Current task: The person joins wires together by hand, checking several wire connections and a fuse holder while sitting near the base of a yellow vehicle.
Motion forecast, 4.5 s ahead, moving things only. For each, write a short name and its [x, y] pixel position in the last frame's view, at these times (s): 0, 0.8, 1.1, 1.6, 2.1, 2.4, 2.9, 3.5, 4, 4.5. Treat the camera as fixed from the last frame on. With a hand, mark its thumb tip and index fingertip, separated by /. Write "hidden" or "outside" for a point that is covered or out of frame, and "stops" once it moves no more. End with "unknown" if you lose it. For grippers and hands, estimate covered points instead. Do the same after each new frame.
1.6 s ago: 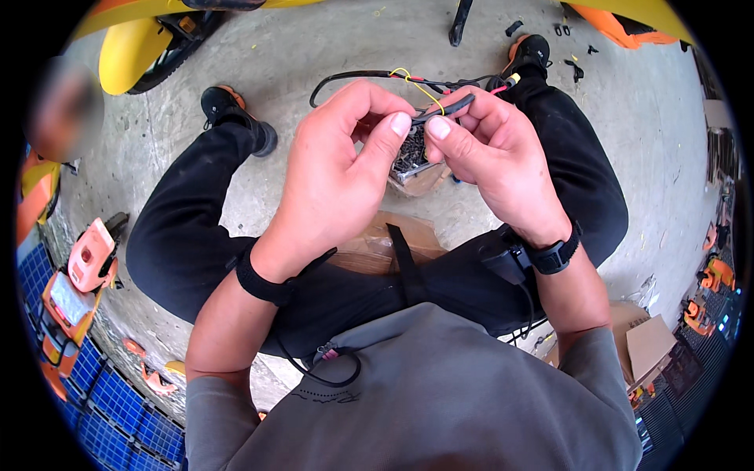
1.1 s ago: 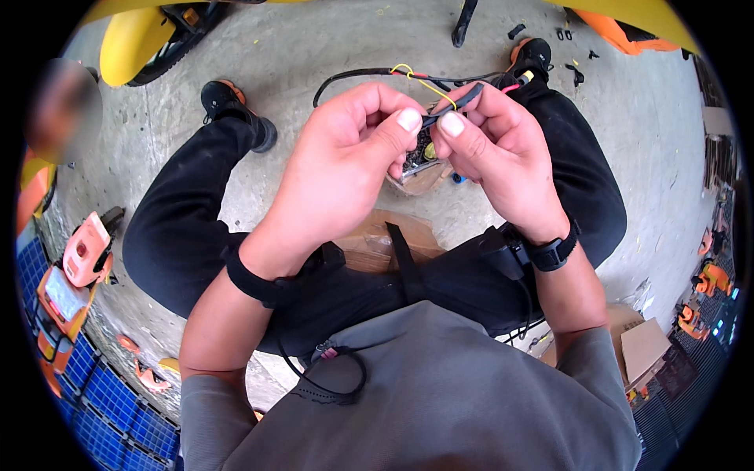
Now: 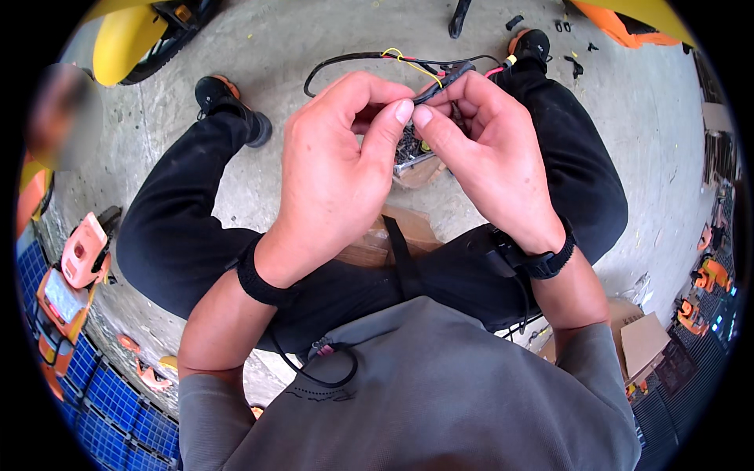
wiring harness with fuse holder and yellow connector: [401, 58] [403, 58] [402, 65] [394, 68] [396, 59] [388, 64] [393, 71] [407, 90] [411, 81] [423, 123]
short black insulating sleeve: [449, 78] [457, 79] [451, 84] [450, 85] [444, 76] [433, 74] [429, 76] [423, 87] [418, 97] [434, 124]
left hand: [403, 107]/[404, 104] [406, 107]/[403, 107] [405, 106]/[398, 116] [405, 102]/[408, 127] [406, 98]/[410, 110] [400, 99]/[398, 129] [412, 132]/[411, 115] [402, 117]/[405, 110] [405, 113]/[398, 123] [403, 122]/[390, 145]
right hand: [421, 113]/[427, 114] [421, 110]/[428, 112] [419, 116]/[428, 113] [424, 124]/[429, 118] [424, 123]/[432, 114] [421, 122]/[432, 108] [443, 123]/[456, 127] [425, 108]/[431, 117] [430, 117]/[439, 108] [444, 108]/[445, 131]

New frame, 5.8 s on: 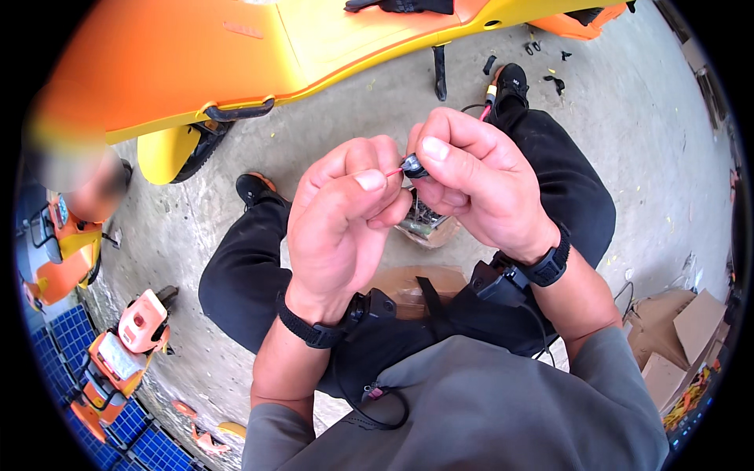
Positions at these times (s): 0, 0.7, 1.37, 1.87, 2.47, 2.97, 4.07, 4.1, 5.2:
wiring harness with fuse holder and yellow connector: [396, 172] [418, 171] [425, 164] [433, 156] [371, 147] [373, 142] [413, 170] [412, 164] [427, 163]
short black insulating sleeve: [413, 166] [423, 166] [433, 146] [498, 95] [507, 93] [509, 48] stops
left hand: [370, 172]/[352, 204] [408, 161]/[417, 191] [426, 174]/[428, 189] [422, 195]/[422, 208] [341, 161]/[358, 167] [348, 162]/[359, 166] [389, 182]/[385, 172] [387, 179]/[383, 171] [405, 191]/[414, 172]
right hand: [436, 139]/[434, 168] [437, 165]/[450, 165] [439, 128]/[442, 137] [509, 79]/[510, 90] [510, 101]/[507, 103] [553, 98]/[553, 95] [444, 177]/[432, 179] [445, 175]/[433, 177] [447, 155]/[455, 132]

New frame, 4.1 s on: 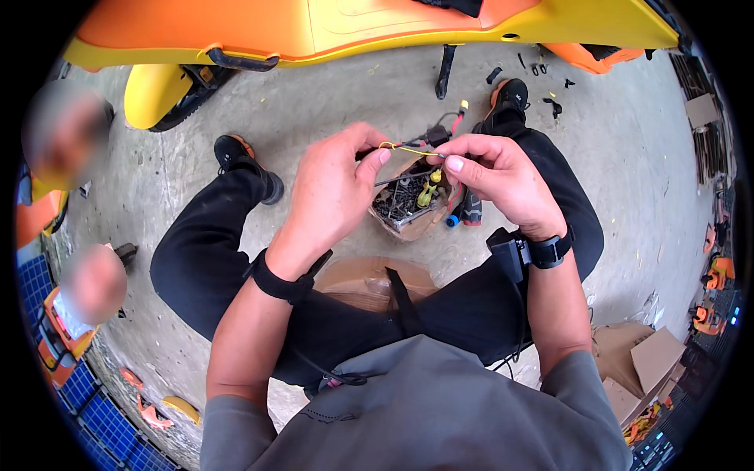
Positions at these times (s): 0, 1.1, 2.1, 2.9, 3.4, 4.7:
wiring harness with fuse holder and yellow connector: [415, 145] [430, 147] [425, 145] [423, 150] [398, 129] [427, 138]
left hand: [385, 156]/[381, 148] [403, 170]/[416, 153] [405, 180]/[411, 170] [400, 173]/[406, 161] [383, 147]/[389, 137] [402, 165]/[418, 161]
right hand: [449, 162]/[434, 162] [451, 145]/[462, 123] [448, 145]/[446, 118] [454, 148]/[449, 155] [527, 101]/[501, 99] [527, 100]/[514, 100]

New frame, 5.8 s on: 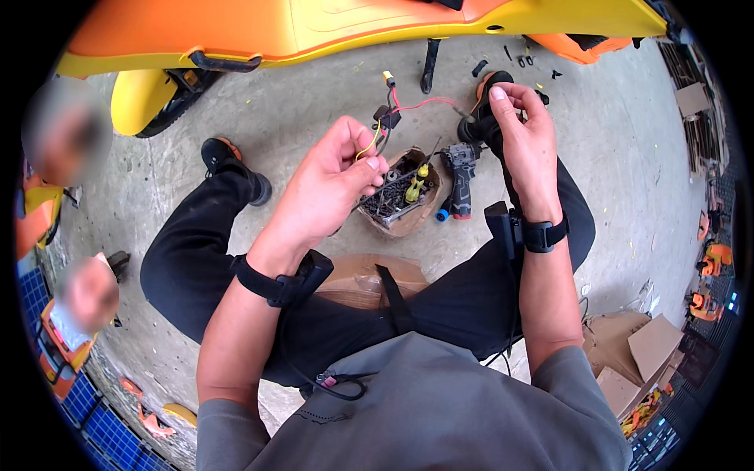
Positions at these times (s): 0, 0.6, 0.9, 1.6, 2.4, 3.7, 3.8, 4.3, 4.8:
wiring harness with fuse holder and yellow connector: [382, 132] [409, 141] [394, 134] [376, 130] [362, 115] [407, 152] stops
left hand: [383, 159]/[382, 153] [395, 180]/[413, 159] [381, 179]/[407, 144] [382, 153]/[387, 133] [344, 126]/[352, 118] [396, 159]/[400, 165] [396, 159]/[400, 164] [399, 162]/[404, 157] [403, 166]/[408, 153]
right hand: [495, 88]/[494, 89] [428, 141]/[422, 138] [445, 150]/[430, 143] [431, 132]/[422, 130] [480, 103]/[473, 97] [438, 132]/[437, 125] [439, 134]/[438, 126] [426, 157]/[418, 143] [430, 138]/[429, 134]

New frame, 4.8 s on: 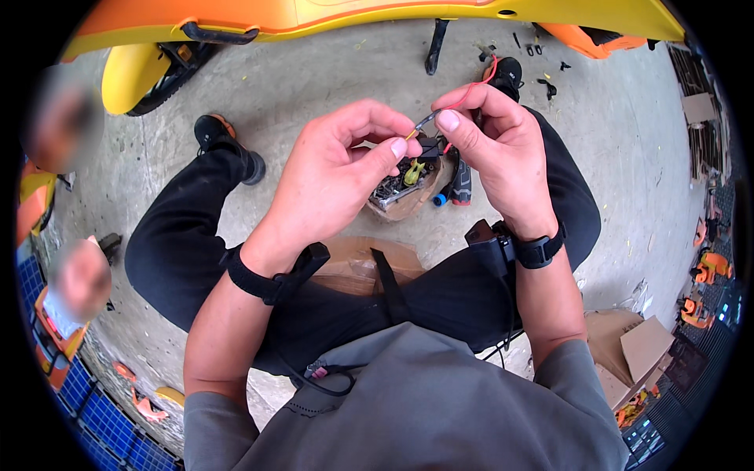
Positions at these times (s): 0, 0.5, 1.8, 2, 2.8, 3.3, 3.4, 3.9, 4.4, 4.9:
wiring harness with fuse holder and yellow connector: [418, 130] [415, 137] [388, 137] [384, 134] [404, 96] [434, 99] [420, 115] [425, 166] [357, 130] [350, 122]
left hand: [407, 145]/[414, 132] [405, 139]/[404, 133] [367, 107]/[370, 108] [348, 97]/[354, 95] [407, 172]/[406, 163] [411, 165]/[434, 126] [358, 110]/[366, 72] [392, 122]/[396, 114] [306, 64]/[310, 65] [297, 61]/[304, 59]
right hand: [439, 117]/[437, 113] [425, 126]/[428, 128] [440, 109]/[425, 117] [422, 122]/[416, 134] [430, 88]/[417, 94] [441, 88]/[424, 90] [446, 89]/[425, 92] [419, 113]/[399, 146] [377, 211]/[357, 193] [352, 203]/[337, 200]

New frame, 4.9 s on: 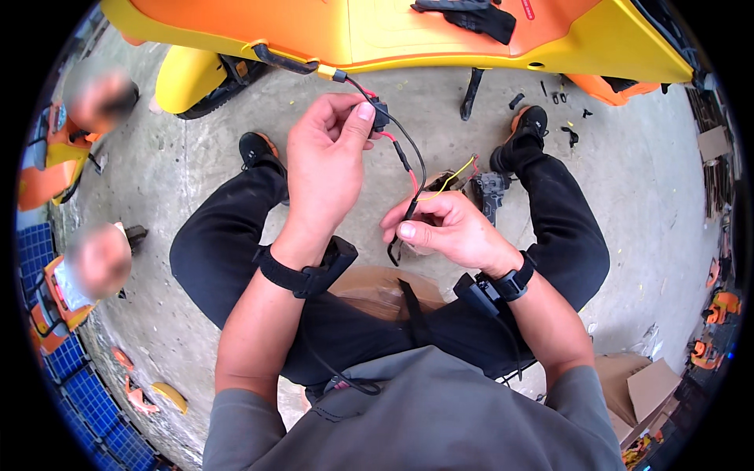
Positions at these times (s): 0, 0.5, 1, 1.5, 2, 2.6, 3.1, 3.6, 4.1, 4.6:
wiring harness with fuse holder and yellow connector: [406, 162] [417, 122] [418, 129] [444, 122] [434, 123] [410, 141] [416, 144] [414, 167] [416, 159] [432, 160]
left hand: [368, 104]/[371, 102] [352, 97]/[366, 98] [346, 92]/[365, 94] [361, 108]/[389, 87] [353, 96]/[382, 89] [339, 88]/[368, 87] [333, 91]/[375, 104] [323, 94]/[382, 114] [319, 87]/[387, 113] [415, 160]/[434, 157]
right hand: [401, 231]/[387, 227] [464, 170]/[443, 186] [470, 172]/[452, 185] [499, 158]/[471, 176] [491, 174]/[465, 195] [459, 210]/[449, 232] [472, 200]/[461, 214] [452, 207]/[452, 217] [432, 226]/[429, 232] [430, 228]/[433, 238]

